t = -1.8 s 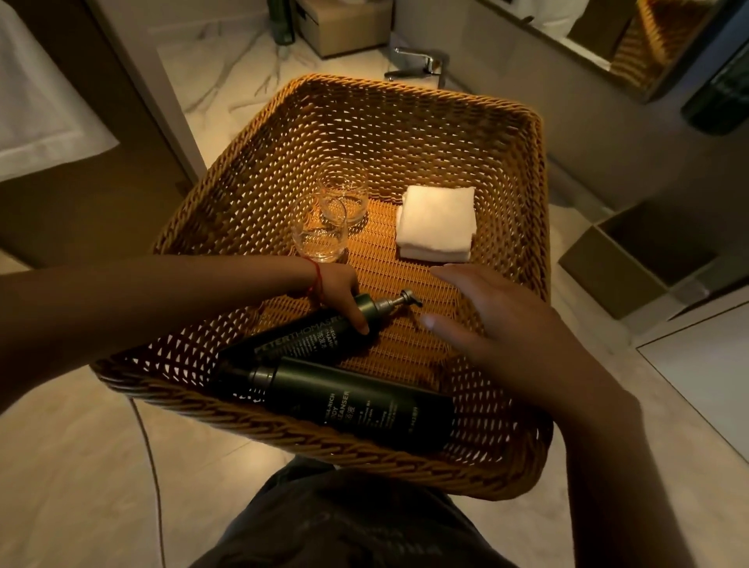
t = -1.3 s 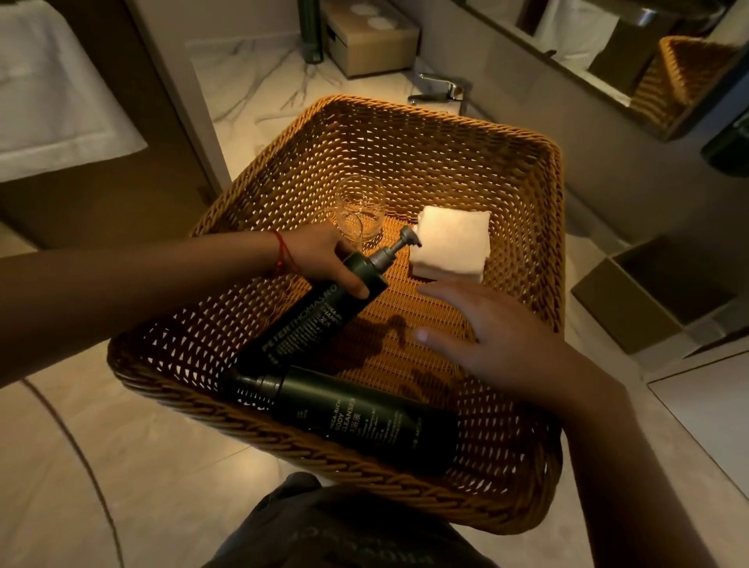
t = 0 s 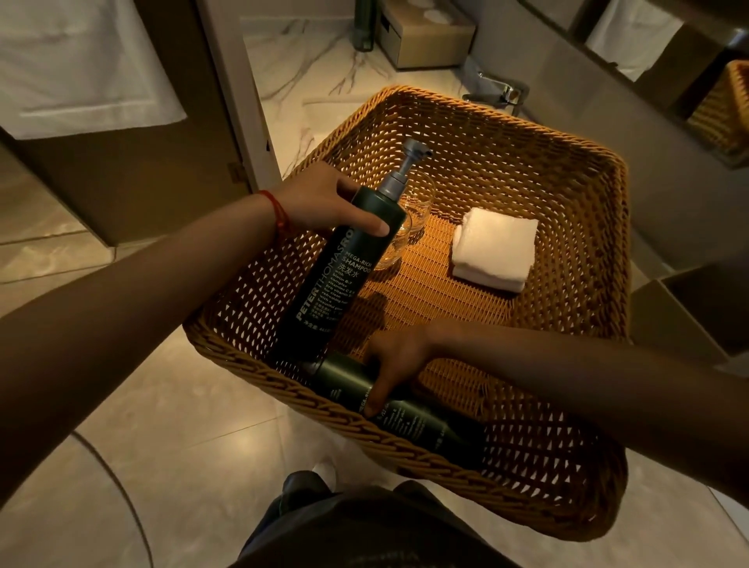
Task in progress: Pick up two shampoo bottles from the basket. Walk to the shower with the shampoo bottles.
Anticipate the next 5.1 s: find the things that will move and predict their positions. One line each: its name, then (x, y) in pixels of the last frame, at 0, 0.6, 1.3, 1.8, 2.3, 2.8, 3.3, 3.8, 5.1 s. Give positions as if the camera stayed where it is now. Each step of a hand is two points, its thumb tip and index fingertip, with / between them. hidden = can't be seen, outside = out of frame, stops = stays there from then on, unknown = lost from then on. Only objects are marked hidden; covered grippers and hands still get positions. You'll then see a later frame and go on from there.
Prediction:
green shampoo pump bottle: (346, 265) (366, 221) (299, 60) (245, 96) (248, 172) (106, 193) outside outside outside
green body cleanser pump bottle: (392, 410) (426, 364) (443, 285) (420, 199) (418, 171) (294, 175) hidden hidden outside
left hand: (383, 229)/(382, 216) (395, 171)/(396, 151) outside outside (228, 47)/(205, 58) (3, 20)/(11, 41) unknown
right hand: (362, 407)/(370, 389) (403, 361)/(403, 349) (420, 281)/(412, 267) (412, 186)/(395, 177) (403, 153)/(384, 138) (290, 141)/(294, 124) outside outside outside

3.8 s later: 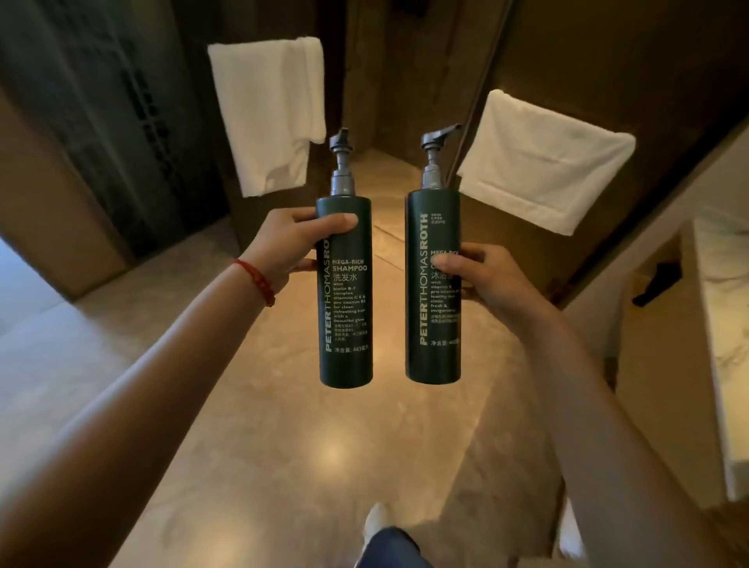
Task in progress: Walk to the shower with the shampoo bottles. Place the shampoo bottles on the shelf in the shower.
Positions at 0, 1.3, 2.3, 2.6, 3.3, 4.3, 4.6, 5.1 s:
green shampoo pump bottle: (344, 283) (328, 86) (398, 49) (411, 36) (418, 20) outside outside outside
green body cleanser pump bottle: (433, 278) (364, 92) (416, 56) (428, 42) (436, 19) outside outside outside
left hand: (356, 222)/(351, 222) (336, 64)/(335, 66) (405, 33)/(404, 35) (418, 21)/(418, 23) (420, 7)/(420, 8) outside outside outside
right hand: (430, 258)/(424, 251) (362, 83)/(363, 84) (416, 50)/(417, 52) (428, 34)/(429, 38) (435, 15)/(435, 15) outside outside outside

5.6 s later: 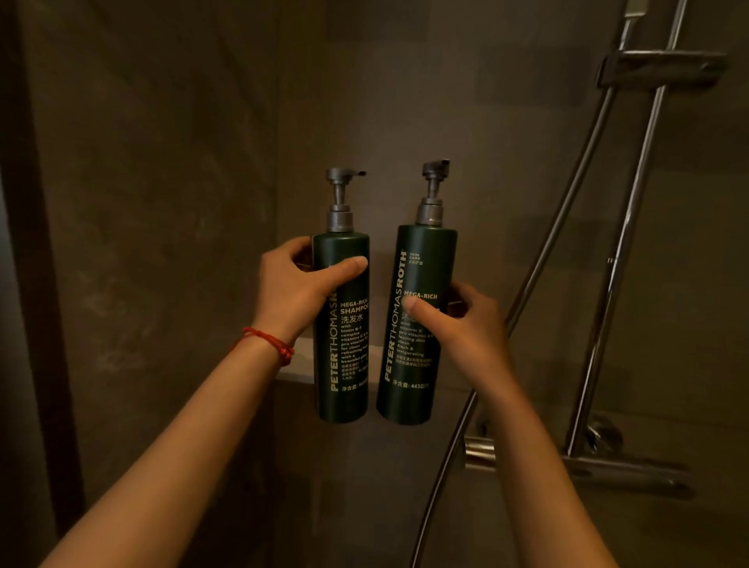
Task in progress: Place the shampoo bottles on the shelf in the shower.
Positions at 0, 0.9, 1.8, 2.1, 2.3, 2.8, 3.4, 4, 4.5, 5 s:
green shampoo pump bottle: (342, 319) (336, 295) (334, 295) (326, 294) (318, 293) stops
green body cleanser pump bottle: (417, 316) (399, 301) (394, 303) (389, 302) (378, 300) stops
left hand: (365, 260)/(343, 244) (355, 253)/(326, 235) (351, 329)/(316, 296) (339, 329)/(312, 303) (326, 328)/(305, 302) (319, 324)/(301, 298) (315, 326)/(306, 301) (314, 324)/(311, 303) (314, 325)/(307, 301) (310, 342)/(295, 322)
right hand: (403, 301)/(418, 284) (384, 290)/(402, 273) (383, 349)/(406, 319) (379, 348)/(400, 320) (369, 343)/(389, 315) (364, 340)/(386, 310) (365, 341)/(385, 310) (363, 340)/(384, 311) (363, 340)/(383, 310) (390, 367)/(411, 340)

